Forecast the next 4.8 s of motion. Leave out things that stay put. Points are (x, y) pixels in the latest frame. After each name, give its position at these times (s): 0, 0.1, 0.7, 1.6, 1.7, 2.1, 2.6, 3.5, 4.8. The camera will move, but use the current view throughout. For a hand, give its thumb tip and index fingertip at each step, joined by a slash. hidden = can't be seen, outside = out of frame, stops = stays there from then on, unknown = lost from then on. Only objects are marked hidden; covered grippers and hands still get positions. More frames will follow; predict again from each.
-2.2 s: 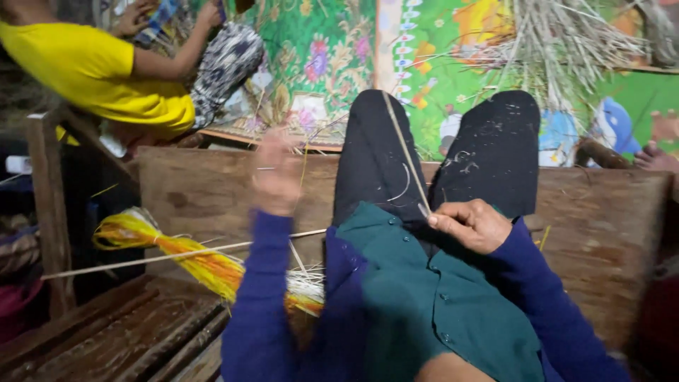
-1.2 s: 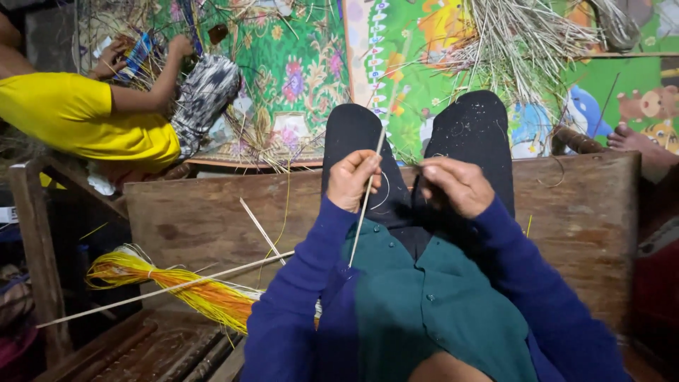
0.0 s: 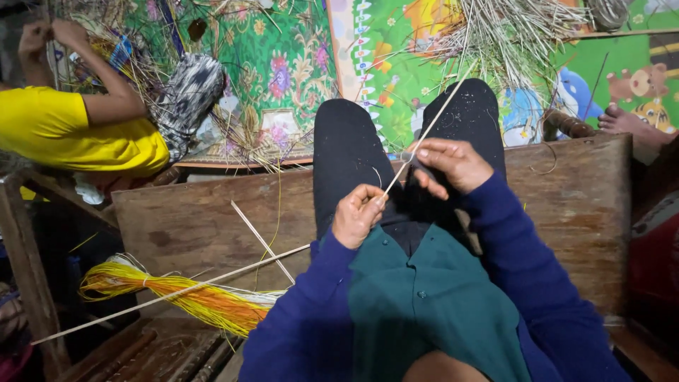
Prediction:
thin bamboo strip: (426, 133) (426, 137) (382, 140) (442, 135) (447, 129) (448, 136) (426, 133) (457, 150) (471, 113)
knife with wooden handle: (437, 178) (443, 176) (506, 144) (437, 196) (442, 191) (463, 178) (540, 144) (461, 190) (434, 195)
left hand: (380, 199)/(383, 196) (378, 204)/(381, 201) (354, 202)/(356, 205) (403, 191)/(403, 182) (401, 194)/(401, 186) (389, 210)/(390, 204) (387, 189)/(391, 187) (402, 196)/(407, 197) (406, 185)/(410, 171)
right hand: (420, 154)/(407, 148) (426, 149)/(413, 142) (497, 96)/(490, 87) (427, 174)/(409, 167) (430, 171)/(412, 167) (447, 149)/(434, 143) (557, 85)/(550, 79) (446, 169)/(432, 163) (426, 177)/(410, 164)

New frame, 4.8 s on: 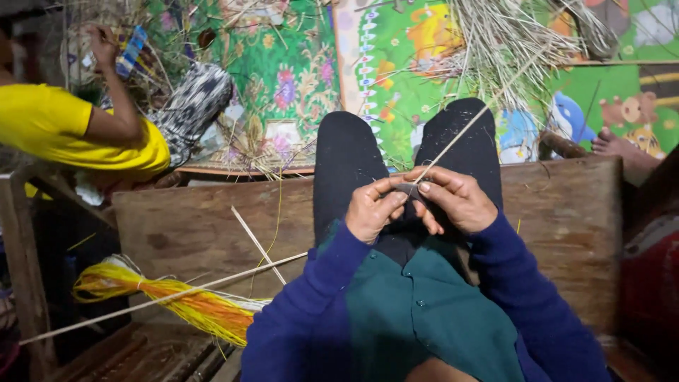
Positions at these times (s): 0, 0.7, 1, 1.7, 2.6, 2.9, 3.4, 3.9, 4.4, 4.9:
thin bamboo strip: (467, 127) (461, 149) (463, 153) (470, 160) (425, 148) (446, 148) (463, 152) (461, 165) (444, 146) (468, 150)
knife with wooden handle: (430, 204) (448, 204) (447, 205) (470, 202) (523, 187) (430, 210) (440, 206) (486, 194) (493, 203) (452, 211)
left hand: (404, 194)/(408, 181) (401, 203)/(404, 193) (403, 205)/(407, 197) (398, 213)/(404, 207) (373, 208)/(377, 203) (396, 198)/(399, 188) (407, 204)/(408, 200) (399, 215)/(401, 211) (391, 207)/(395, 205) (410, 207)/(412, 205)
right hand: (422, 186)/(408, 173) (440, 186)/(425, 174) (438, 185)/(425, 178) (459, 179)/(443, 172) (515, 145)/(505, 135) (423, 196)/(407, 181) (432, 189)/(418, 182) (473, 163)/(459, 156) (479, 166)/(465, 151) (440, 192)/(424, 185)

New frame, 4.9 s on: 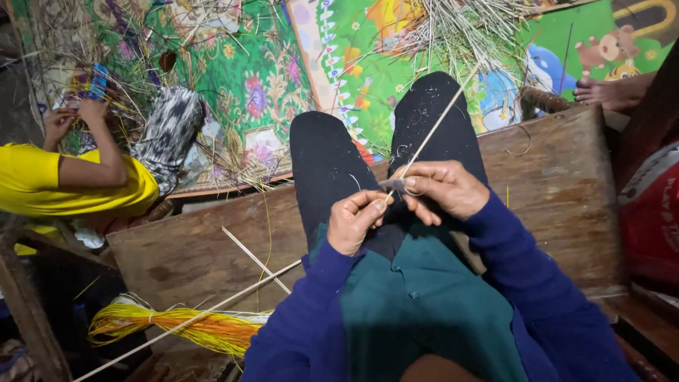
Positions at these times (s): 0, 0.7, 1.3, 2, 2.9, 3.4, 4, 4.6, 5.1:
thin bamboo strip: (431, 133) (434, 150) (239, 123) (416, 143) (424, 130) (428, 140) (381, 132) (419, 119) (422, 141)
knife with wooden handle: (424, 199) (474, 173) (492, 170) (451, 159) (415, 184) (449, 165) (509, 138) (413, 188) (457, 166)
left hand: (384, 201)/(387, 198) (376, 217)/(381, 216) (286, 129)/(284, 124) (403, 213)/(410, 205) (386, 185)/(385, 181) (372, 207)/(373, 203) (349, 199)/(351, 196) (378, 176)/(377, 175) (368, 195)/(368, 195)
right hand: (408, 183)/(392, 178) (456, 138)/(443, 131) (479, 134)/(465, 127) (436, 132)/(428, 125) (407, 166)/(393, 162) (435, 141)/(423, 136) (499, 84)/(486, 89) (398, 164)/(386, 159) (441, 132)/(428, 125)

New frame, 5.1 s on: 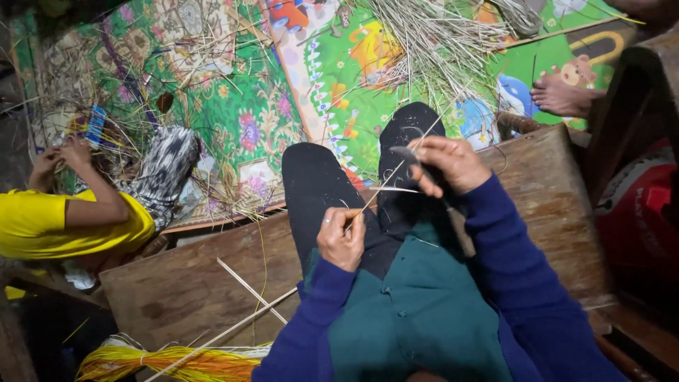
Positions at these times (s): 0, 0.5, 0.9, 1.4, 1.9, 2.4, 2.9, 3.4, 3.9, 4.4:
thin bamboo strip: (403, 161) (361, 173) (402, 138) (408, 164) (402, 186) (350, 186) (406, 154) (408, 174) (409, 171) (406, 188)
knife with wooden handle: (437, 183) (494, 151) (393, 225) (413, 210) (443, 189) (476, 174) (396, 218) (424, 195) (410, 215) (437, 192)
left hand: (358, 214)/(357, 214) (338, 222)/(339, 222) (367, 222)/(367, 219) (362, 240)/(364, 240) (345, 256)/(349, 257) (333, 231)/(335, 230) (370, 221)/(370, 215) (362, 237)/(364, 234) (370, 235)/(372, 233) (361, 250)/(363, 248)
right hand: (420, 152)/(408, 147) (481, 99)/(474, 100) (382, 212)/(361, 204) (398, 197)/(380, 193) (427, 168)/(409, 163) (462, 135)/(450, 127) (384, 206)/(368, 202) (411, 180)/(395, 177) (397, 200)/(381, 198) (426, 174)/(410, 171)

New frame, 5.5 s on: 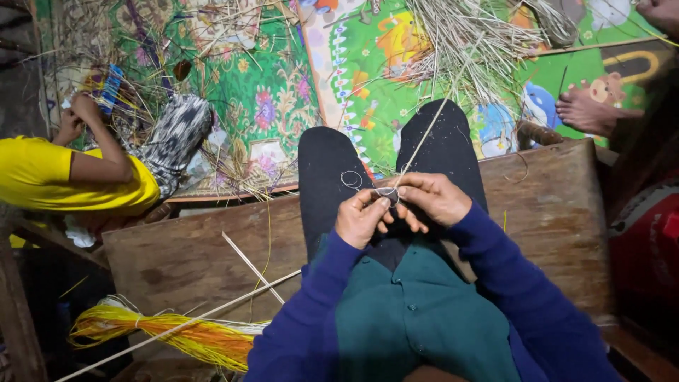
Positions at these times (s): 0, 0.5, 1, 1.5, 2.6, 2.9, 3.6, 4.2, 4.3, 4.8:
thin bamboo strip: (426, 133) (426, 149) (421, 168) (390, 124) (425, 175) (368, 172) (412, 149) (462, 143) (456, 157) (401, 171)
knife with wooden handle: (414, 210) (425, 202) (471, 166) (468, 185) (471, 180) (520, 166) (417, 214) (441, 207) (451, 204) (523, 176)
left hand: (386, 201)/(387, 196) (385, 206)/(383, 203) (359, 223)/(358, 221) (364, 199)/(364, 197) (362, 233)/(363, 231) (339, 226)/(342, 226) (384, 200)/(386, 194) (391, 216)/(395, 213) (384, 221)/(388, 219) (347, 226)/(350, 224)
right hand: (401, 193)/(388, 189) (411, 181)/(399, 175) (460, 140)/(449, 133) (456, 162)/(443, 153) (459, 153)/(446, 145) (517, 110)/(510, 105) (405, 201)/(394, 188) (429, 188)/(416, 183) (439, 184)/(424, 179) (516, 127)/(508, 122)

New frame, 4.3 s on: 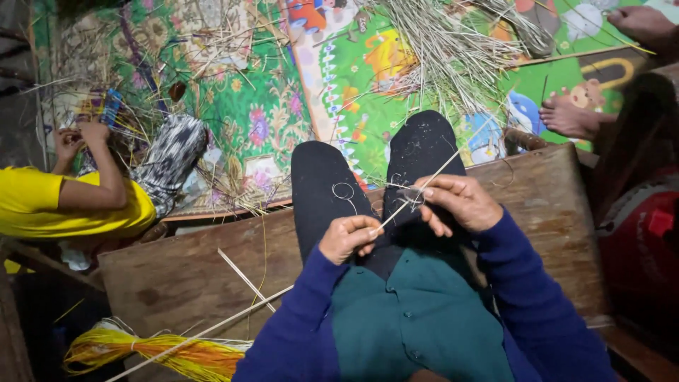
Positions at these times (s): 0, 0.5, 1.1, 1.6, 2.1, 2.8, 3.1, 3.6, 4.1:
thin bamboo strip: (441, 168) (391, 183) (415, 161) (412, 179) (398, 186) (381, 194) (430, 161) (422, 122) (438, 149)
knife with wooden handle: (439, 212) (505, 183) (406, 223) (436, 212) (514, 188) (432, 199) (455, 188) (414, 220) (437, 205)
left hand: (377, 232)/(381, 229) (341, 238)/(344, 236) (374, 211)/(372, 210) (365, 221)/(363, 223) (248, 217)/(252, 216) (407, 204)/(412, 215) (368, 216)/(370, 204) (380, 215)/(384, 215) (379, 232)/(384, 233)
right hand: (426, 194)/(412, 189) (496, 138)/(487, 133) (390, 201)/(378, 198) (419, 180)/(407, 174) (519, 134)/(514, 138) (421, 163)/(414, 159) (443, 147)/(437, 149) (396, 196)/(386, 195) (422, 182)/(415, 180)

